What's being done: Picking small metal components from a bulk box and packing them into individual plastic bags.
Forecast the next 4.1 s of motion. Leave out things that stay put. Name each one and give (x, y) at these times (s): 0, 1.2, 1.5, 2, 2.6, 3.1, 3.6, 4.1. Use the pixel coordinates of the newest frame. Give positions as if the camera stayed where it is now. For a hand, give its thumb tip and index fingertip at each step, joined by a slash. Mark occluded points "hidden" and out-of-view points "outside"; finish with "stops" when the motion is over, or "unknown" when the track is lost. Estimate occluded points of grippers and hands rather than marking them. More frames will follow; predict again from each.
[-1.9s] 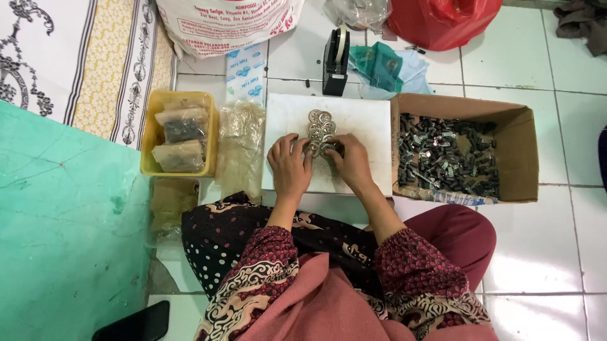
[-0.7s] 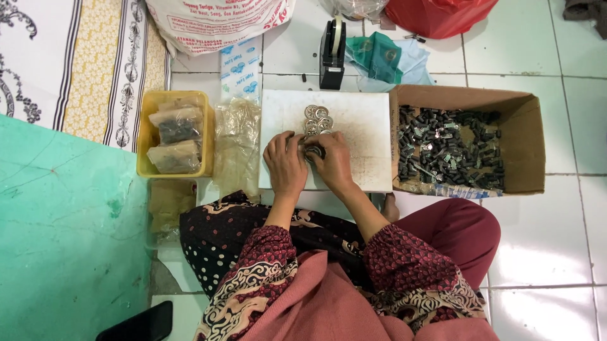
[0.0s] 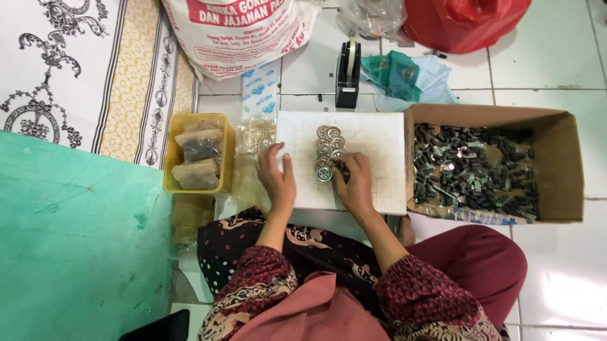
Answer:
clear plastic bag: (252, 161) (254, 164) (280, 169) (357, 150) (361, 136) (296, 107) (317, 134) (322, 136)
round silver metal piece: (338, 167) (341, 166) hidden hidden hidden hidden (337, 165) (354, 159)
left hand: (288, 152)/(286, 143) (254, 160)/(251, 164) (266, 182)/(250, 162) (317, 151)/(315, 149) (336, 144)/(338, 144) (268, 133)/(263, 127) (289, 132)/(286, 126) (308, 132)/(307, 125)
right hand: (333, 168)/(332, 160) (261, 153)/(247, 116) (286, 149)/(290, 136) (389, 139)/(421, 115) (374, 138)/(373, 138) (318, 176)/(327, 154) (330, 172)/(334, 159) (351, 167)/(350, 156)

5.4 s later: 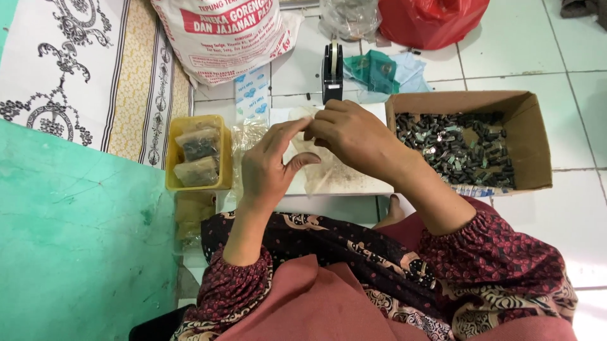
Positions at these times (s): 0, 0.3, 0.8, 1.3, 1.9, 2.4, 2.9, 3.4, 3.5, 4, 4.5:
clear plastic bag: (313, 156) (285, 149) (285, 147) (298, 160) (297, 166) (299, 150) (313, 147) (325, 152) (327, 155) (310, 157) (302, 147)
round silver metal piece: (320, 159) (320, 159) (320, 159) (320, 159) (320, 158) (320, 158) (330, 158) (326, 127) (325, 132) (302, 137) hidden
round silver metal piece: (329, 154) (329, 154) (334, 152) (305, 127) (297, 141) hidden hidden hidden hidden hidden hidden
left hand: (323, 155)/(310, 120) (283, 143)/(286, 142) (289, 147)/(295, 151) (306, 143)/(312, 150) (295, 143)/(301, 149) (291, 139)/(297, 141) (311, 144)/(315, 147) (319, 141)/(324, 145) (320, 140)/(324, 145) (298, 143)/(304, 146) (295, 145)/(293, 136)
right hand: (315, 140)/(315, 136) (323, 122)/(322, 113) (331, 158)/(336, 146) (311, 131)/(306, 117) (303, 143)/(294, 138) (325, 165)/(319, 151) (333, 164)/(332, 151) (337, 120)/(331, 120) (328, 122)/(322, 123) (308, 137)/(302, 131) (329, 129)/(330, 118)

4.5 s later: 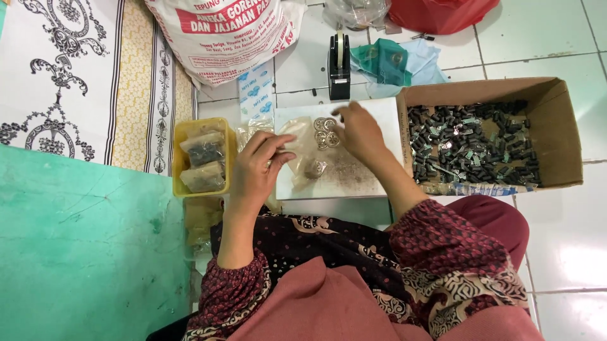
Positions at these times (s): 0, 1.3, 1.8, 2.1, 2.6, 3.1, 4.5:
clear plastic bag: (303, 152) (304, 156) (304, 157) (308, 158) (307, 164) (303, 161) (313, 158)
round silver metal piece: (332, 138) (323, 128) hidden hidden hidden hidden hidden
round silver metal piece: (329, 125) hidden (331, 132) (334, 124) (300, 146) hidden hidden
round silver metal piece: (321, 124) (321, 124) (321, 124) (321, 124) (321, 124) (321, 124) (334, 139)
left hand: (295, 150)/(293, 141) (289, 154)/(293, 158) (295, 154)/(299, 157) (303, 152)/(307, 156) (301, 155)/(306, 159) (293, 156)/(297, 160) (301, 160)/(306, 162)
right hand: (334, 126)/(335, 114) (328, 132)/(318, 121) (336, 142)/(332, 138) (335, 125)/(338, 120) (308, 140)/(303, 136) (361, 133)/(360, 122) (332, 157)/(332, 136)

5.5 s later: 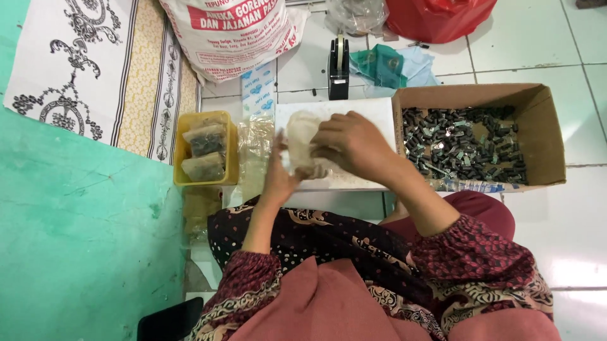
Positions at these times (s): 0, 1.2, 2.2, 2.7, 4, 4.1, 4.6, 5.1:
clear plastic bag: (305, 145) (352, 132) (354, 156) (354, 153) (353, 153) (353, 153) (351, 170) (352, 172)
left hand: (318, 163)/(281, 129) (366, 184)/(365, 167) (365, 191)/(368, 167) (364, 190)/(367, 167) (369, 191)/(366, 164) (366, 188)/(363, 160) (329, 155)/(338, 150) (340, 163)/(339, 158)
right hand: (315, 153)/(319, 148) (342, 172)/(331, 145) (356, 121)/(361, 114) (352, 114)/(358, 111) (355, 122)/(356, 115) (352, 120)/(355, 111) (359, 173)/(349, 156) (372, 149)/(379, 152)

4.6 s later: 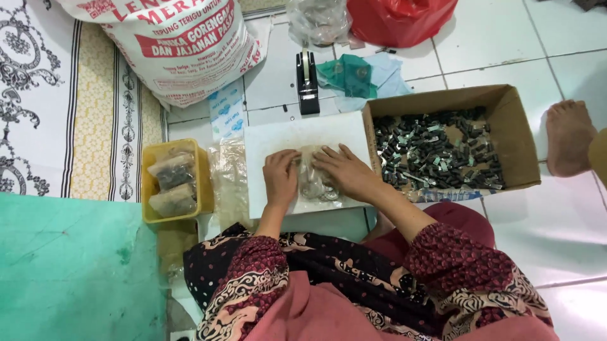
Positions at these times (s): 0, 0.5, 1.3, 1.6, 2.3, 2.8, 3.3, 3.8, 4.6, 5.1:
piece of clear tape: hidden hidden hidden hidden hidden hidden hidden hidden (307, 106) (314, 119)
left hand: (294, 163)/(303, 157) (305, 171)/(304, 166) (314, 174)/(306, 160) (309, 170)/(308, 161) (295, 169)/(300, 168) (312, 177)/(300, 160) (295, 175)/(302, 171) (315, 185)/(314, 172) (316, 187)/(317, 175) (318, 187)/(319, 175)
right hand: (325, 179)/(313, 162) (337, 152)/(345, 153) (327, 161)/(334, 161) (326, 157)/(335, 141) (331, 166)/(324, 164) (326, 174)/(327, 165) (326, 170)/(322, 173) (324, 111)/(325, 103) (311, 106)/(315, 102) (318, 119)/(330, 102)

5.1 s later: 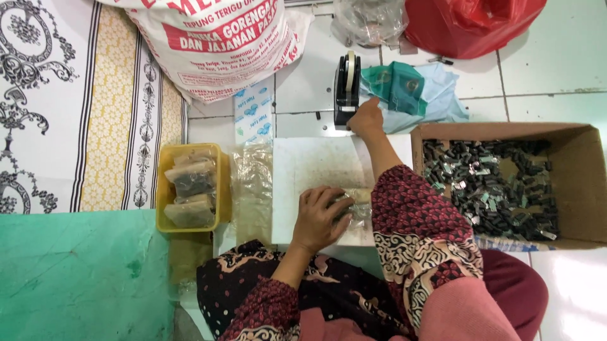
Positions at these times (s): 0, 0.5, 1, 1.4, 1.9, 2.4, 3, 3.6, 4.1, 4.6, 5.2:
clear plastic bag: (354, 207) (357, 203) (355, 206) (355, 209) (356, 210) (356, 208) (356, 208) (358, 206) (353, 207) (321, 201) (330, 200)
piece of clear tape: (349, 123) (362, 175) (355, 201) (356, 200) (356, 202) (355, 201) (355, 204) hidden hidden hidden hidden
left hand: (351, 214)/(354, 200) (348, 204)/(349, 196) (349, 205)/(349, 201) (350, 206)/(349, 203) (351, 207)/(350, 204) (350, 208)/(350, 205) (347, 210)/(347, 205) (347, 210)/(348, 204) (366, 232)/(352, 193) (320, 200)/(317, 189) (329, 196)/(318, 186)
right hand: (354, 124)/(371, 106) (366, 178)/(364, 172) (359, 202)/(358, 198) (359, 202)/(361, 196) (361, 203)/(360, 202) (358, 202)/(360, 198) (362, 202)/(365, 188) (362, 192)/(370, 181) (368, 192)/(374, 187) (336, 211)/(344, 186) (334, 219)/(342, 194)

